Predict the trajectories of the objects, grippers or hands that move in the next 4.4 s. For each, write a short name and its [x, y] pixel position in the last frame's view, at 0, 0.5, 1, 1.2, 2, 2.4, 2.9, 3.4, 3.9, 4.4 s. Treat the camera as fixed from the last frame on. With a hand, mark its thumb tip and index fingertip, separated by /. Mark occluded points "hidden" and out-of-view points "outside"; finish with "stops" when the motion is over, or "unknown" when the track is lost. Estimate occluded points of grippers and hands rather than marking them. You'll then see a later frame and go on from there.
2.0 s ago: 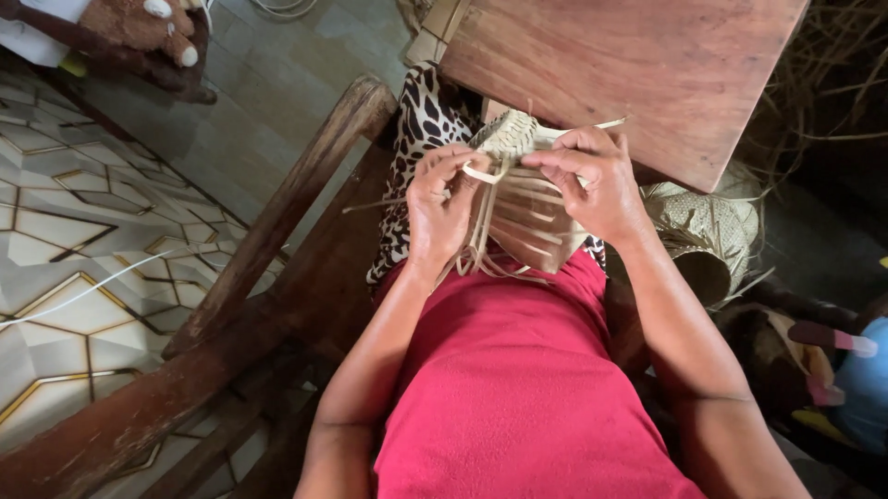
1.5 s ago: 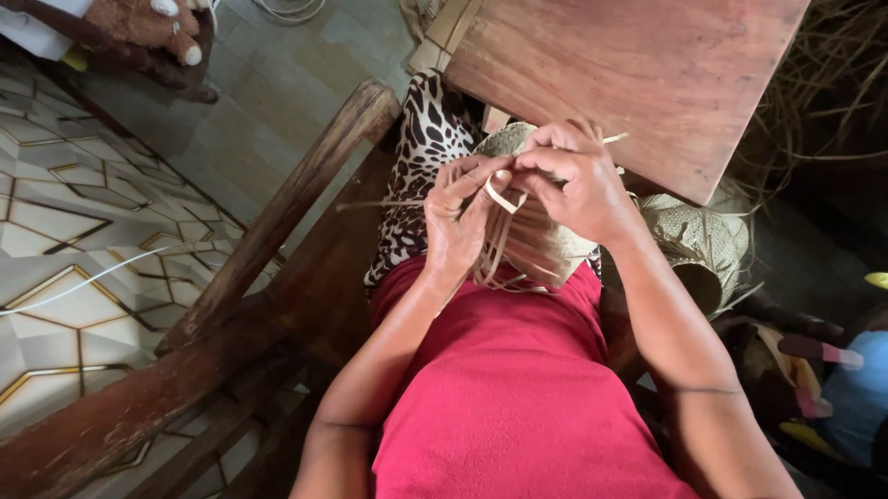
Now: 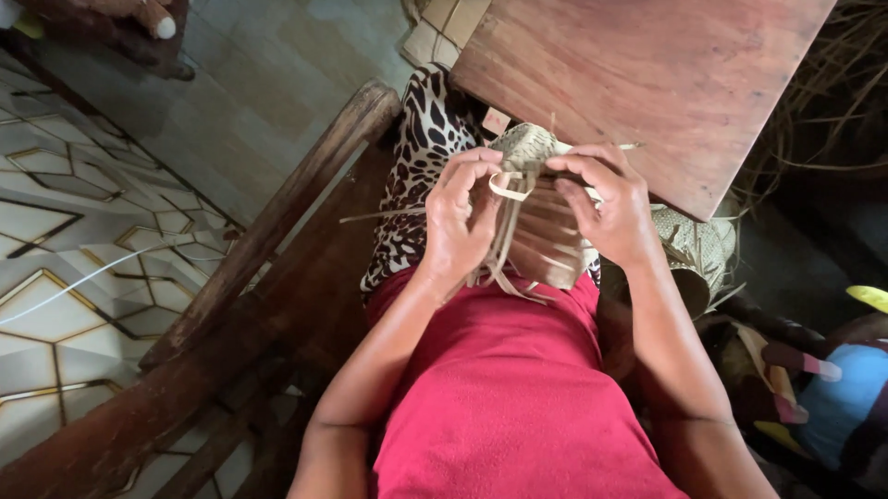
partly woven straw basket with loose strips: [536, 205] [549, 216] [564, 228] [566, 230] [562, 232] [558, 231] [564, 231] [558, 232] [558, 235] [552, 238]
thin metal weaving pick: hidden [614, 236] hidden hidden hidden hidden hidden [588, 233] [597, 237] [580, 237]
left hand: [502, 178]/[500, 176] [512, 221]/[514, 221] [547, 253]/[539, 255] [548, 254]/[540, 255] [552, 256]/[549, 260] [530, 259]/[550, 256] [532, 258]/[551, 245] [537, 252]/[549, 237] [550, 265]/[572, 248] [541, 272]/[552, 261]
right hand: [558, 176]/[552, 165] [583, 210]/[578, 205] [603, 236]/[587, 235] [609, 239]/[588, 237] [607, 245]/[583, 240] [611, 255]/[592, 239] [688, 232]/[692, 222] [572, 249]/[578, 242] [579, 250]/[583, 245] [578, 256]/[574, 250]

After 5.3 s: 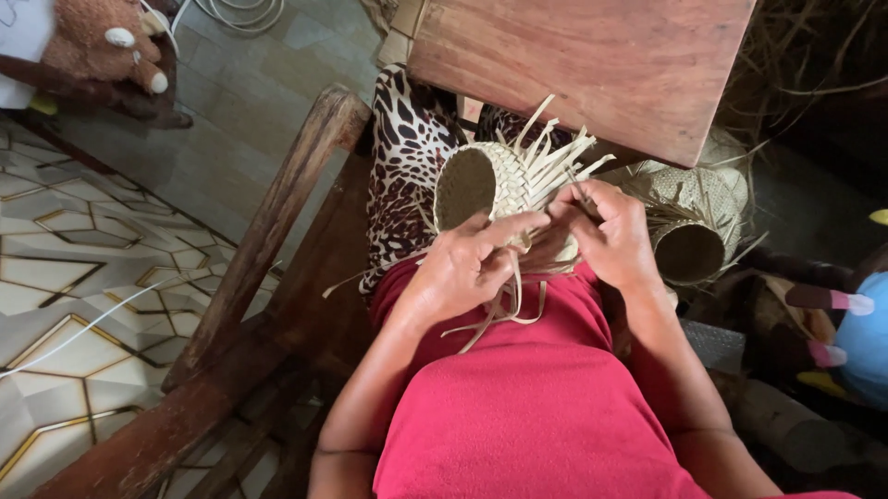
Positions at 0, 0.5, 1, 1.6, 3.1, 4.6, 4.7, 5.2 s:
partly woven straw basket with loose strips: [511, 208] [505, 206] [487, 209] [498, 210] [504, 204] [502, 200] [500, 201] [495, 215]
thin metal weaving pick: [583, 198] [628, 168] [595, 175] [609, 172] hidden hidden hidden hidden
left hand: [507, 253]/[546, 218] [496, 260]/[520, 229] [504, 240]/[471, 242] [507, 232]/[474, 256] [512, 199]/[491, 235] [475, 148]/[455, 185] [480, 171]/[455, 202] [498, 182]/[502, 187]
right hand: [552, 206]/[552, 206] [591, 178]/[590, 180] [561, 193]/[563, 193] [573, 181]/[573, 184] [560, 208]/[546, 211] [534, 199]/[537, 188] [535, 198]/[540, 191] [539, 203]/[549, 182]

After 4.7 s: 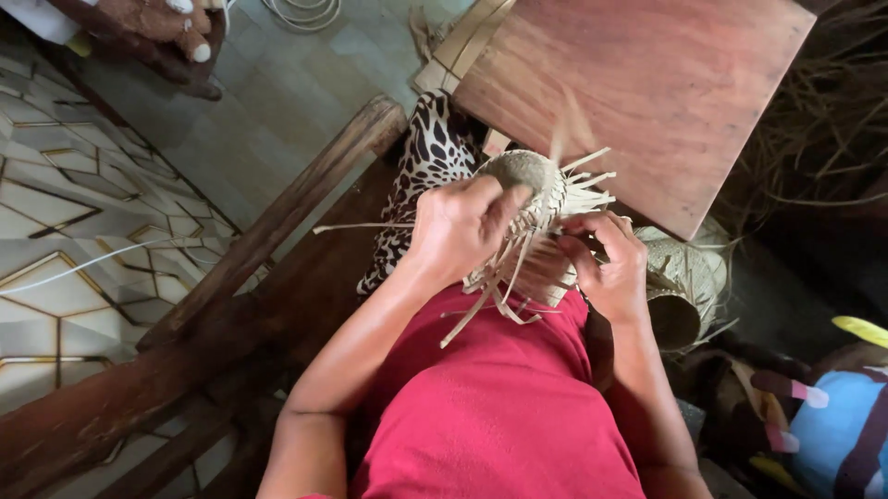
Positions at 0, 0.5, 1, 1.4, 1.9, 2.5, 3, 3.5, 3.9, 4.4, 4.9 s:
left hand: [524, 195]/[492, 219] [538, 208]/[540, 214] [508, 79]/[511, 56] [488, 90]/[492, 78] [527, 194]/[524, 184] [518, 200]/[512, 201] [511, 200]/[510, 199] [509, 198]/[503, 199] [511, 197]/[501, 198] [513, 199]/[501, 205] [517, 204]/[506, 203]
right hand: [559, 233]/[565, 228] [559, 239]/[573, 221] [559, 244]/[561, 231] [565, 247]/[566, 235] [565, 237]/[567, 232] [559, 225]/[560, 224] [556, 221]/[558, 223] stops

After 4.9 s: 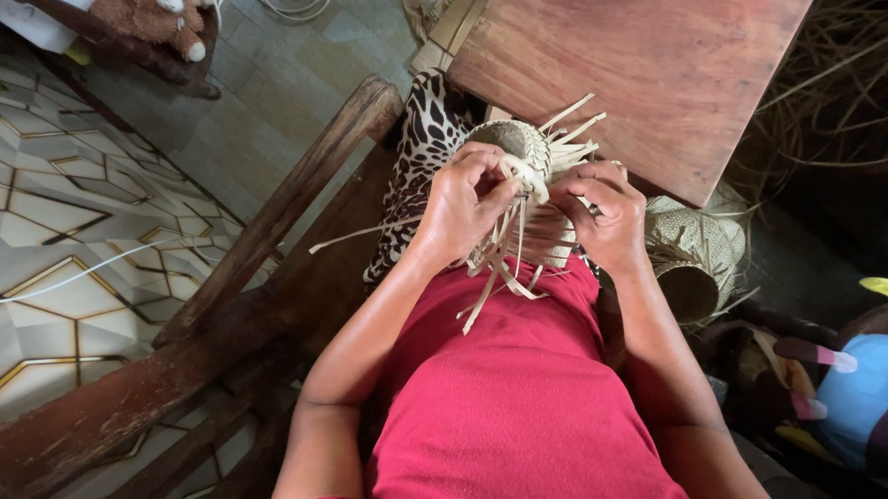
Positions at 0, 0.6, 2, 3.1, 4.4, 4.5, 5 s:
left hand: [512, 178]/[502, 178] [508, 178]/[501, 178] [516, 179]/[515, 168] [505, 156]/[507, 155] [550, 152]/[546, 159] stops
right hand: [550, 188]/[553, 193] [557, 186]/[555, 191] [563, 178]/[560, 179] [554, 177]/[548, 170] [589, 192]/[589, 186] stops

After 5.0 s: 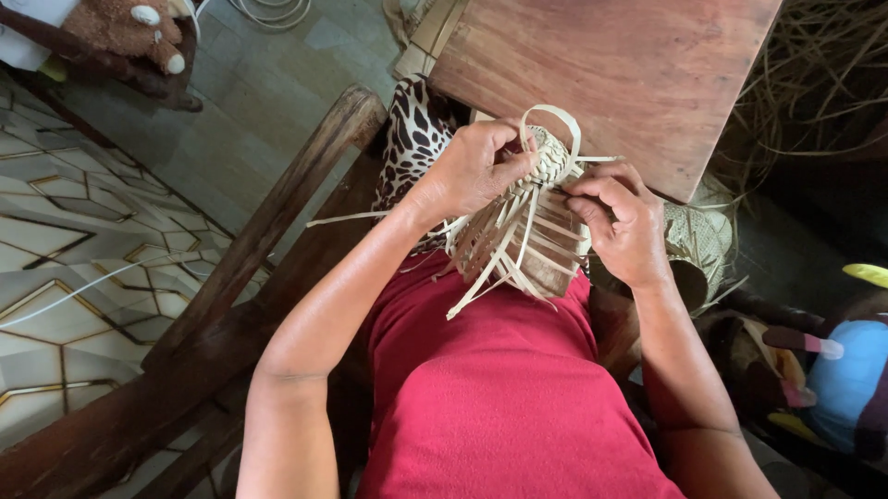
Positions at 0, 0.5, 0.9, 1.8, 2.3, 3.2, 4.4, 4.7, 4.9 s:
thin metal weaving pick: hidden hidden hidden hidden hidden hidden [579, 200] [572, 217] [556, 220]
left hand: [534, 156]/[529, 164] [539, 165]/[515, 166] [535, 167]/[535, 157] [518, 174]/[505, 174] [527, 187]/[526, 180] [538, 185]/[522, 190] [529, 190]/[529, 185] [543, 199]/[541, 194] [521, 205]/[515, 203]
right hand: [568, 195]/[570, 190] [566, 195]/[566, 189] [565, 196]/[561, 190] [559, 197]/[556, 192] [556, 200]/[557, 193] [554, 197]/[554, 195] [543, 199]/[549, 193] [553, 212]/[560, 202] [543, 217]/[551, 209]

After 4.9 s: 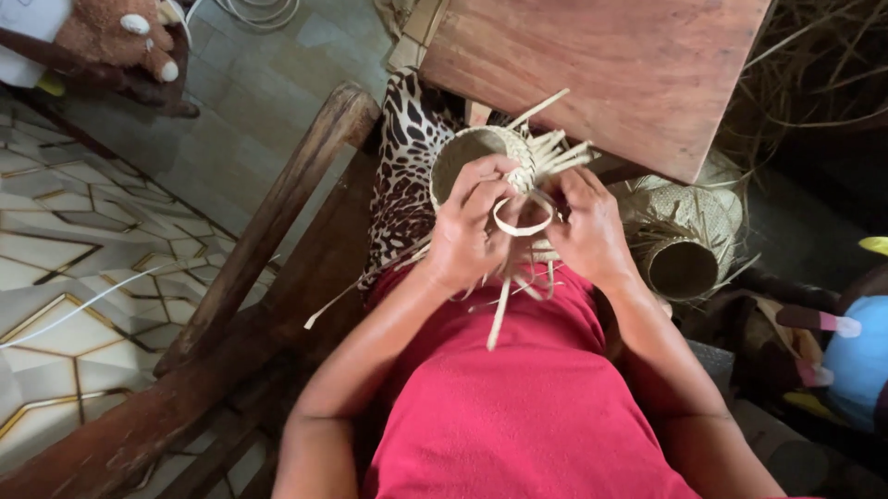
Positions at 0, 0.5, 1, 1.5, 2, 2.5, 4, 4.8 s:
partly woven straw basket with loose strips: [506, 197] [508, 196] [510, 201] [502, 200] [499, 199] [510, 191] [543, 205] [537, 200]
thin metal weaving pick: [555, 208] [579, 205] [568, 212] [614, 189] [656, 168] [697, 200] hidden hidden
left hand: [517, 196]/[510, 193] [497, 185]/[485, 188] [505, 209]/[500, 206] [484, 217]/[480, 213] [481, 214]/[467, 190] [481, 206]/[498, 175] [558, 179]/[551, 187] [517, 194]/[583, 192]
right hand: [542, 205]/[550, 197] [560, 200]/[558, 200] [522, 205]/[528, 203] [573, 184]/[578, 183] [606, 166]/[613, 167] [695, 165]/[709, 154] [573, 204]/[570, 202] [562, 184]/[572, 183]

